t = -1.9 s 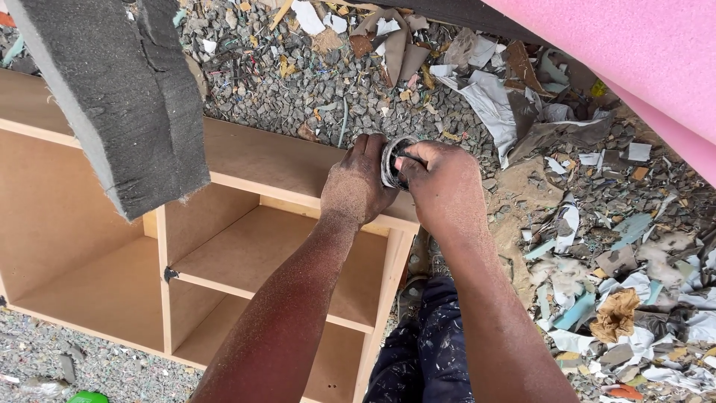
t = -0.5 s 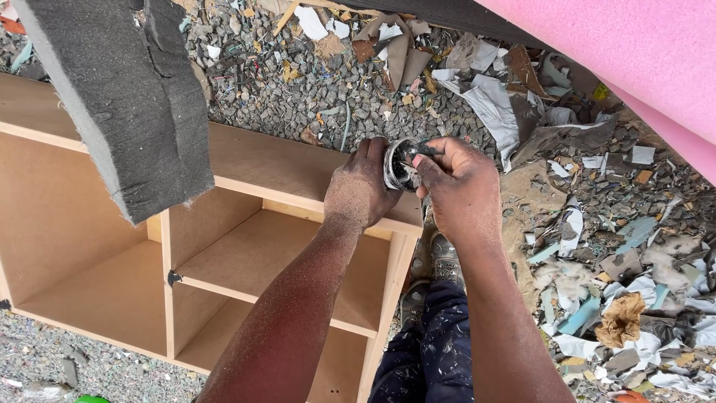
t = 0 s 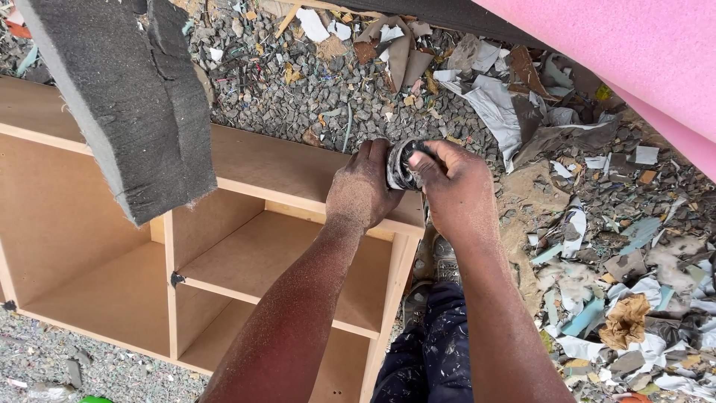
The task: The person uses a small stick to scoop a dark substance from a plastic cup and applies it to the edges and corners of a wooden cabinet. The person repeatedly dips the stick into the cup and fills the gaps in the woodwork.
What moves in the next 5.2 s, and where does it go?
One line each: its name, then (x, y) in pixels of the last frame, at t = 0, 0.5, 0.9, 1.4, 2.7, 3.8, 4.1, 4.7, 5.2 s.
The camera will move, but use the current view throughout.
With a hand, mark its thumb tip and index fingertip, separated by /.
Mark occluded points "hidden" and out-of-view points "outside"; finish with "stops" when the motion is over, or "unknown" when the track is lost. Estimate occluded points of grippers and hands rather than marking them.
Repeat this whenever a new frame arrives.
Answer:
clear plastic cup of dark filler: (405, 165) (407, 161) (406, 163) (409, 165) (386, 156) (391, 152) (387, 150) (391, 151) (401, 150)
small wooden stick: (409, 169) (412, 164) (412, 164) (426, 167) (399, 162) (398, 163) (393, 161) (397, 161) (412, 155)
small black scraper: (426, 151) (432, 144) (433, 153) (455, 148) (414, 217) (421, 242) (437, 243) (419, 226) (462, 210)
left hand: (400, 187)/(389, 153) (400, 186)/(389, 151) (400, 187)/(389, 152) (406, 185)/(390, 151) (403, 180)/(373, 149) (424, 172)/(388, 153) (416, 175)/(384, 157) (421, 174)/(385, 159) (422, 172)/(385, 154)
right hand: (421, 158)/(413, 155) (427, 155)/(426, 140) (415, 160)/(417, 153) (447, 154)/(450, 146) (416, 218)/(410, 219) (417, 243)/(416, 242) (432, 244)/(431, 240) (413, 229)/(413, 223) (455, 215)/(452, 212)

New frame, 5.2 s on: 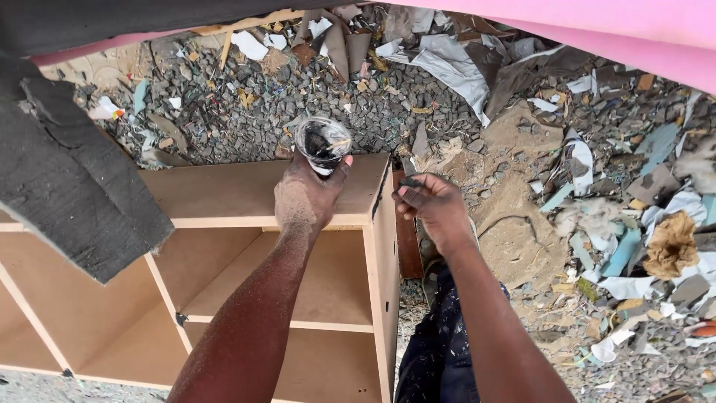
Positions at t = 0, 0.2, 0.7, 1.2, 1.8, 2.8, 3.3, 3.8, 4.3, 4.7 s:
clear plastic cup of dark filler: (323, 143) (327, 142) (332, 141) (332, 142) (337, 143) (345, 169) stops
small wooden stick: (336, 144) (340, 143) (346, 140) (346, 140) (350, 143) (339, 156) (346, 163) (336, 164) (360, 161) (350, 164)
small black scraper: (409, 184) (401, 175) (383, 184) (381, 181) hidden hidden hidden (348, 159) (352, 159) (356, 158)
left hand: (348, 159)/(314, 152) (343, 162)/(312, 150) (345, 164)/(313, 148) (345, 168)/(314, 153) (346, 170)/(318, 155) (343, 178)/(321, 148) (343, 180)/(319, 147) (338, 178)/(319, 153) (342, 182)/(326, 162) (341, 181)/(325, 149)
right hand: (403, 190)/(401, 188) (393, 187)/(396, 183) (378, 186)/(377, 189) (375, 193)/(377, 185) (399, 192)/(375, 197) (360, 157)/(378, 160) (351, 161)/(353, 155) (343, 161)/(348, 150) (356, 169)/(349, 150) (355, 170)/(358, 153)

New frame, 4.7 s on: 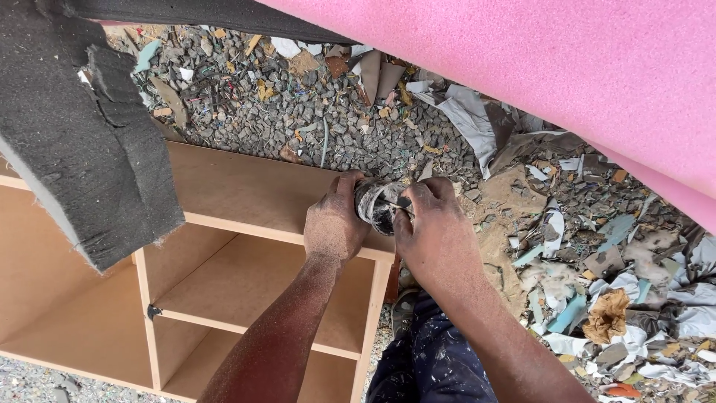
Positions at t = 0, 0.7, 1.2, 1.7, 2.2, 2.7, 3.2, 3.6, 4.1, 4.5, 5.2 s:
clear plastic cup of dark filler: (380, 206) (378, 199) (386, 197) (403, 208) outside outside outside outside outside outside outside
small wooden stick: (397, 206) (402, 205) (405, 205) (408, 227) outside outside outside outside hidden hidden outside
left hand: (370, 212)/(362, 178) (370, 213)/(361, 185) (372, 213)/(366, 179) (368, 194)/(368, 184) outside outside outside outside outside outside outside
right hand: (403, 214)/(405, 197) (392, 197)/(392, 196) (404, 205)/(409, 198) (406, 231)/(413, 223) outside outside outside outside unknown

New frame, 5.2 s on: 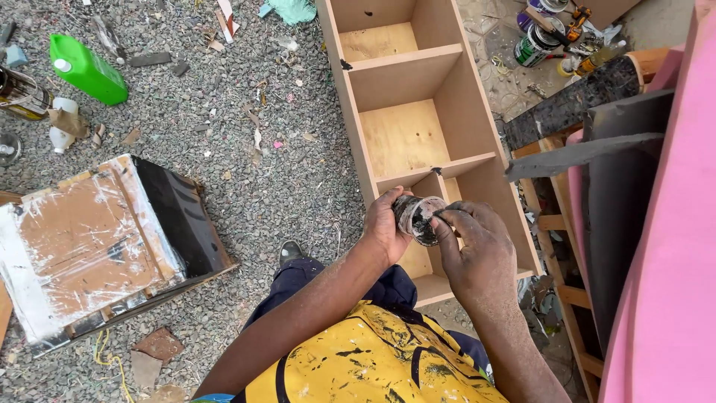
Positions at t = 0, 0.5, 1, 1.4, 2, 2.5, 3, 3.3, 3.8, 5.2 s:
clear plastic cup of dark filler: (421, 218) (319, 106) outside outside outside outside outside outside outside outside
small wooden stick: (439, 213) (311, 66) outside outside outside outside outside outside outside hidden
left hand: (401, 189)/(410, 195) (300, 76)/(307, 84) outside outside outside outside outside outside outside outside
right hand: (436, 215)/(442, 215) (311, 57)/(332, 85) outside outside outside outside outside outside outside outside

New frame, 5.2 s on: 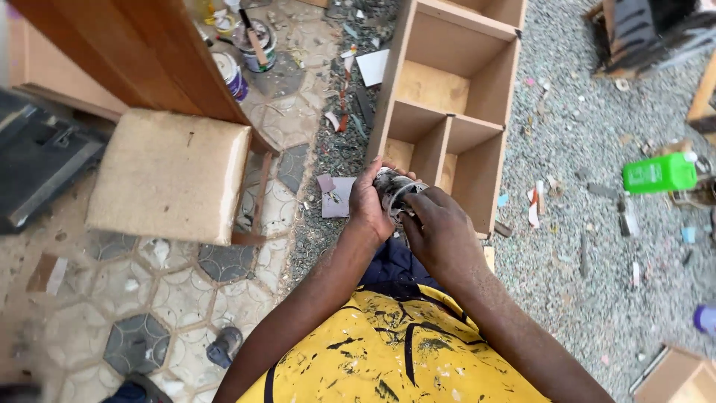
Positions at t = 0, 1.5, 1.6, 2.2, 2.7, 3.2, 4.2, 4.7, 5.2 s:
clear plastic cup of dark filler: (397, 194) (661, 321) (664, 312) outside outside outside outside outside outside
small wooden stick: hidden (715, 341) outside outside outside outside hidden hidden outside
left hand: (381, 157)/(394, 164) (664, 282)/(678, 301) (672, 279)/(685, 296) outside outside outside outside outside outside
right hand: (403, 215)/(405, 201) outside outside outside outside outside outside outside outside

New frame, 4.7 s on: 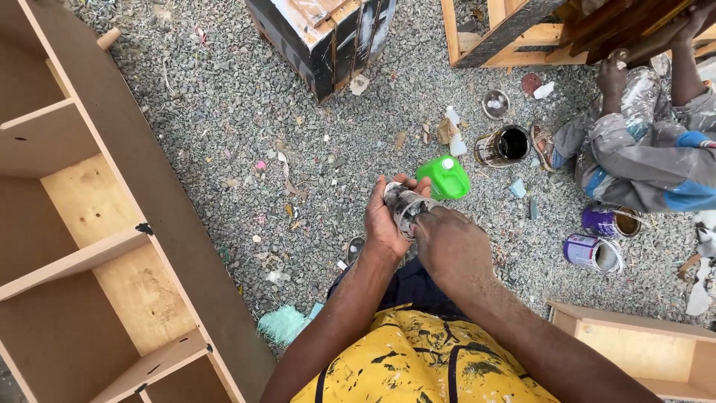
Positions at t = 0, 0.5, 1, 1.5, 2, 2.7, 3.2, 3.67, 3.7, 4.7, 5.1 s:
clear plastic cup of dark filler: (409, 210) (415, 201) (434, 211) (440, 214) (436, 218) (430, 253) (394, 335) outside outside outside outside
small wooden stick: hidden (425, 203) (449, 221) (459, 217) (458, 235) hidden hidden hidden hidden hidden hidden
left hand: (382, 178)/(404, 179) (380, 178)/(402, 173) (401, 185)/(423, 181) (404, 190)/(426, 185) (399, 197)/(422, 190) (395, 254)/(413, 236) (355, 348)/(368, 324) outside outside outside outside
right hand: (416, 222)/(419, 228) (432, 210)/(435, 202) (460, 225)/(456, 224) (471, 224)/(474, 217) (466, 241)/(470, 235) (457, 290)/(454, 276) (423, 377)/(414, 368) outside outside outside outside

